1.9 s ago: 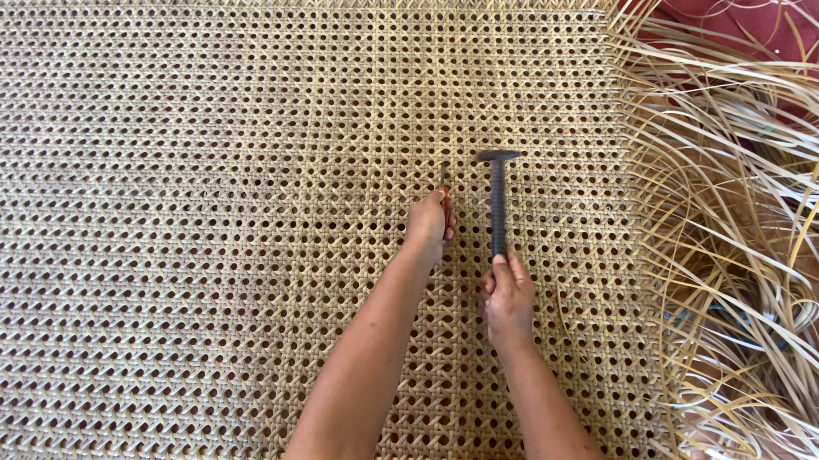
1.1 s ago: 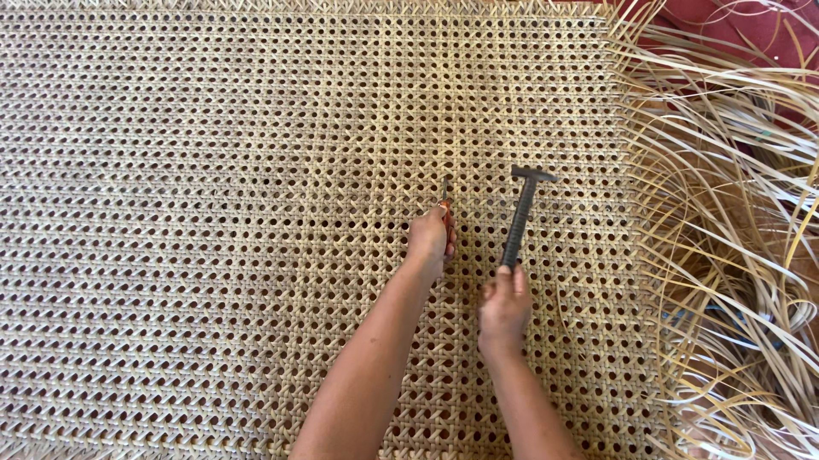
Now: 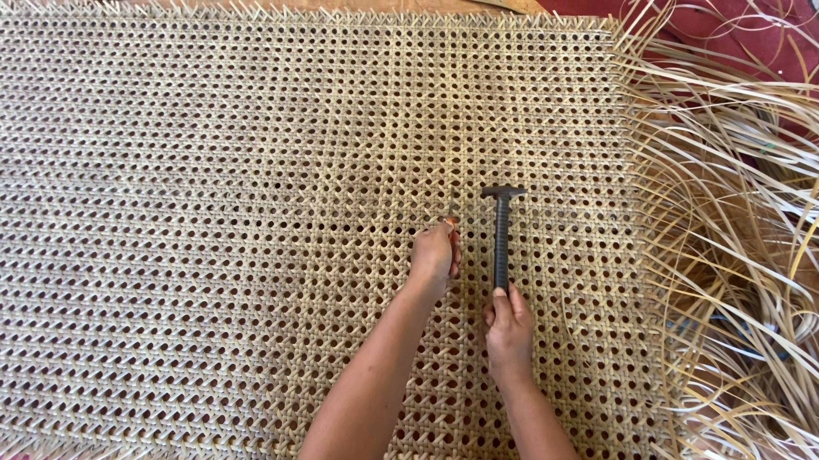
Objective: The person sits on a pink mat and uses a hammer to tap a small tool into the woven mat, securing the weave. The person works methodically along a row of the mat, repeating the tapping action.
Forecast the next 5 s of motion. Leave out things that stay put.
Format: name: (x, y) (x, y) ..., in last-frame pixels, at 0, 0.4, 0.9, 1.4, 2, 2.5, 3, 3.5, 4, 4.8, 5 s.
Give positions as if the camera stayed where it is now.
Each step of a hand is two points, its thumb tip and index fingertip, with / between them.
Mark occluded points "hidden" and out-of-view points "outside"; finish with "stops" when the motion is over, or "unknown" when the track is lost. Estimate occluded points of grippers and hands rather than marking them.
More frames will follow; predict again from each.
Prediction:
small hammer with dark ribbed handle: (502, 238) (500, 214) (465, 216) (511, 199) (489, 194) (490, 200) (490, 178) (491, 189) (482, 172) (507, 226) (464, 230)
small orange-handled pliers: (452, 224) (441, 199) (442, 199) (442, 186) (443, 177) (443, 178) (444, 165) (444, 158) (439, 158) (440, 215) (441, 211)
left hand: (445, 224)/(459, 238) (437, 200)/(453, 215) (437, 200)/(451, 213) (438, 186)/(449, 201) (439, 178)/(450, 192) (442, 178)/(452, 194) (439, 161)/(451, 177) (438, 157)/(452, 174) (433, 161)/(446, 179) (438, 218)/(448, 230) (437, 214)/(450, 226)
right hand: (495, 293)/(487, 282) (493, 270)/(487, 260) (470, 266)/(464, 256) (493, 248)/(485, 241) (490, 248)/(483, 239) (483, 250)/(474, 245) (489, 220)/(483, 219) (490, 237)/(483, 231) (477, 227)/(477, 218) (492, 283)/(485, 274) (464, 282)/(457, 272)

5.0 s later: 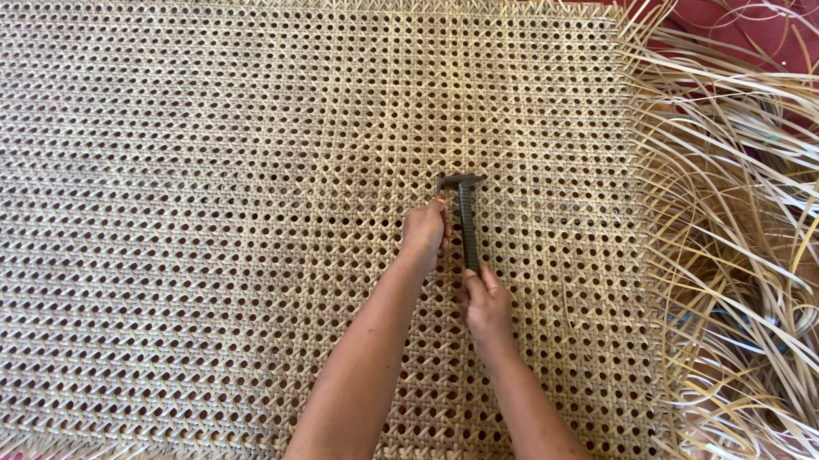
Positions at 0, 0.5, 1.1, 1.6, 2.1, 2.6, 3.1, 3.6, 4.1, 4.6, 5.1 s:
small hammer with dark ribbed handle: (467, 224) (495, 234) (494, 245) (514, 243) (478, 256) (465, 267) (498, 271) (491, 280) (485, 282) (495, 292) (500, 305)
small orange-handled pliers: (443, 204) (442, 226) (441, 232) (438, 238) (437, 247) (438, 253) (441, 256) (440, 263) (440, 262) (440, 285) (442, 300)
left hand: (439, 207)/(451, 220) (439, 233)/(451, 246) (440, 236)/(451, 255) (440, 243)/(424, 244) (448, 260)/(451, 270) (443, 260)/(433, 260) (451, 265)/(451, 273) (440, 267)/(432, 271) (434, 260)/(453, 270) (436, 282)/(450, 302) (434, 299)/(450, 315)
right hand: (467, 277)/(459, 267) (488, 292)/(478, 283) (483, 301)/(477, 293) (497, 305)/(495, 287) (485, 319)/(480, 302) (473, 330)/(465, 314) (491, 330)/(488, 314) (495, 341)/(485, 334) (488, 341)/(481, 326) (491, 358)/(490, 335) (503, 372)/(499, 348)

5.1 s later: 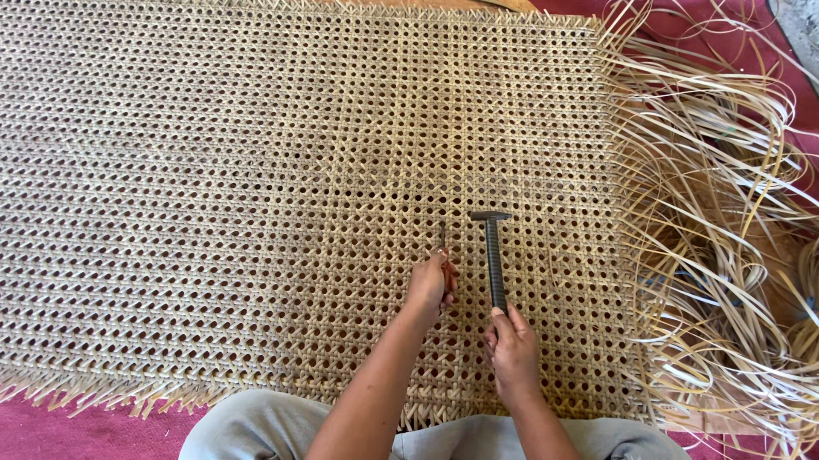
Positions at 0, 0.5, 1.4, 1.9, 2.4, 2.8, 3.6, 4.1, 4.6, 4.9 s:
small hammer with dark ribbed handle: (494, 261) (480, 273) (496, 293) (469, 297) (508, 300) (493, 302) (476, 326) (501, 338) (496, 344) (523, 348)
small orange-handled pliers: (444, 257) (443, 263) (439, 287) (439, 288) (439, 300) (440, 314) (439, 323) (438, 328) (438, 341) (436, 345)
left hand: (437, 257)/(451, 269) (437, 262)/(451, 279) (433, 290)/(448, 303) (432, 283)/(446, 298) (439, 299)/(449, 313) (438, 312)/(452, 335) (438, 320)/(449, 342) (438, 324)/(450, 341) (439, 344)/(450, 362) (436, 347)/(449, 363)
right hand: (496, 314)/(493, 299) (484, 326)/(478, 317) (501, 350)/(498, 330) (477, 351)/(470, 346) (501, 354)/(495, 352) (498, 359)/(488, 347) (485, 382)/(476, 375) (504, 392)/(495, 375) (499, 402)/(492, 399) (517, 405)/(507, 388)

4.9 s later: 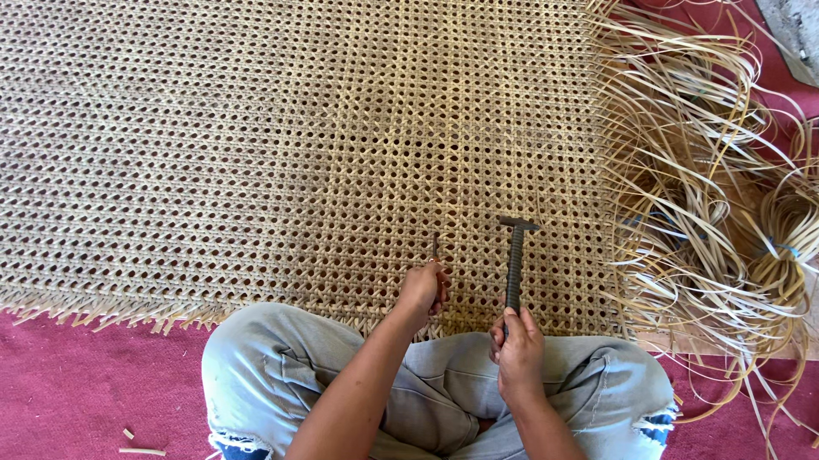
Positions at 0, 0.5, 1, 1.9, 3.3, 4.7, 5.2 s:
small hammer with dark ribbed handle: (514, 264) (485, 279) (483, 279) (505, 269) (478, 262) (504, 243) (473, 247)
small orange-handled pliers: (436, 267) (440, 282) (437, 278) (454, 271) (454, 255) (454, 239) (452, 231)
left hand: (436, 269)/(448, 281) (442, 282)/(450, 299) (437, 278)/(445, 294) (454, 275)/(465, 287) (451, 249)/(462, 262) (454, 233)/(465, 248) (450, 228)/(460, 243)
right hand: (508, 312)/(499, 300) (490, 329)/(482, 324) (484, 330)/(477, 327) (506, 316)/(498, 310) (491, 305)/(483, 312) (500, 283)/(490, 276) (471, 279)/(463, 291)

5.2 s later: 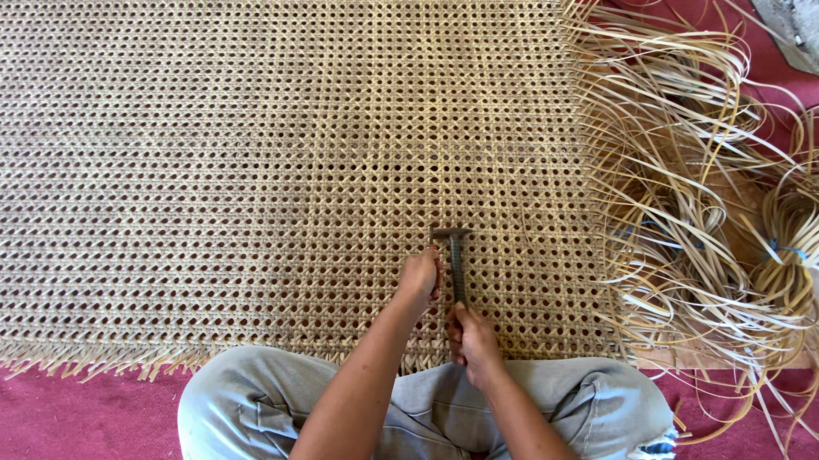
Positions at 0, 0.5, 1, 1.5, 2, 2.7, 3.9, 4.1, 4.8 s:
small hammer with dark ribbed handle: (458, 272) (469, 266) (480, 253) (461, 257) (490, 238) (467, 241) (471, 216) (456, 219) (471, 199)
small orange-handled pliers: (435, 258) (438, 258) (437, 242) (437, 243) (436, 230) (439, 228) (434, 208) (435, 208) (435, 195)
left hand: (433, 254)/(443, 270) (434, 253)/(445, 275) (435, 237)/(449, 253) (436, 244)/(446, 263) (433, 233)/(445, 247) (436, 231)/(450, 247) (432, 210)/(443, 224) (431, 213)/(443, 226) (433, 198)/(446, 211)
right hand: (457, 306)/(450, 319) (467, 304)/(456, 317) (479, 286)/(468, 300) (459, 294)/(453, 309) (482, 271)/(470, 286) (468, 274)/(458, 291) (461, 250)/(455, 265) (458, 253)/(449, 269) (463, 233)/(454, 247)

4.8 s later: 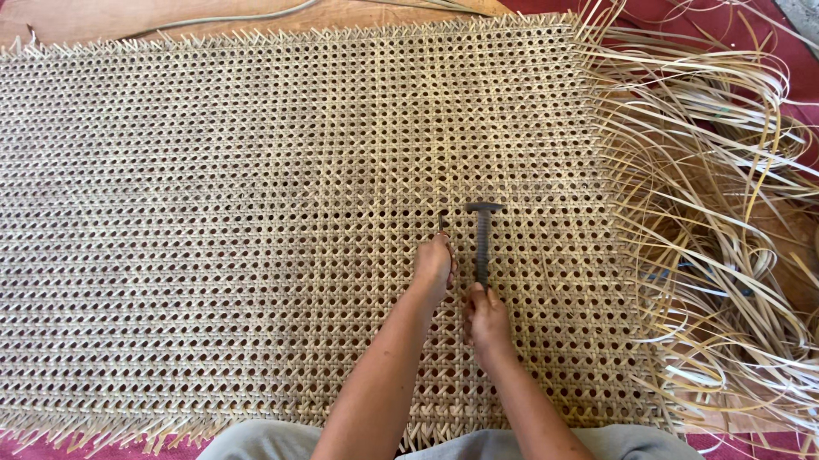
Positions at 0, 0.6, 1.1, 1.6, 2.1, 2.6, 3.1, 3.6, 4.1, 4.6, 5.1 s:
small hammer with dark ribbed handle: (482, 248) (487, 250) (500, 247) (496, 228) (478, 225) (488, 227) (467, 217) (481, 219) (464, 208) (478, 210) (462, 194)
small orange-handled pliers: (444, 240) (446, 224) (446, 225) (444, 221) (443, 222) (448, 215) (445, 207) (445, 207) (445, 197) (445, 195) (443, 187)
left hand: (442, 243)/(457, 257) (445, 224)/(455, 241) (441, 226)/(457, 235) (444, 226)/(452, 236) (443, 226)/(451, 238) (447, 220)/(456, 232) (445, 208)/(452, 219) (443, 211)/(451, 221) (440, 197)/(451, 206) (444, 195)/(450, 205) (441, 185)/(451, 196)
right hand: (475, 285)/(466, 301) (484, 289)/(474, 299) (493, 285)/(485, 299) (488, 263)/(474, 277) (474, 263)/(468, 280) (487, 266)/(474, 276) (472, 253)/(464, 265) (483, 254)/(472, 269) (471, 240)/(460, 252) (483, 248)/(469, 262) (468, 229)/(454, 240)

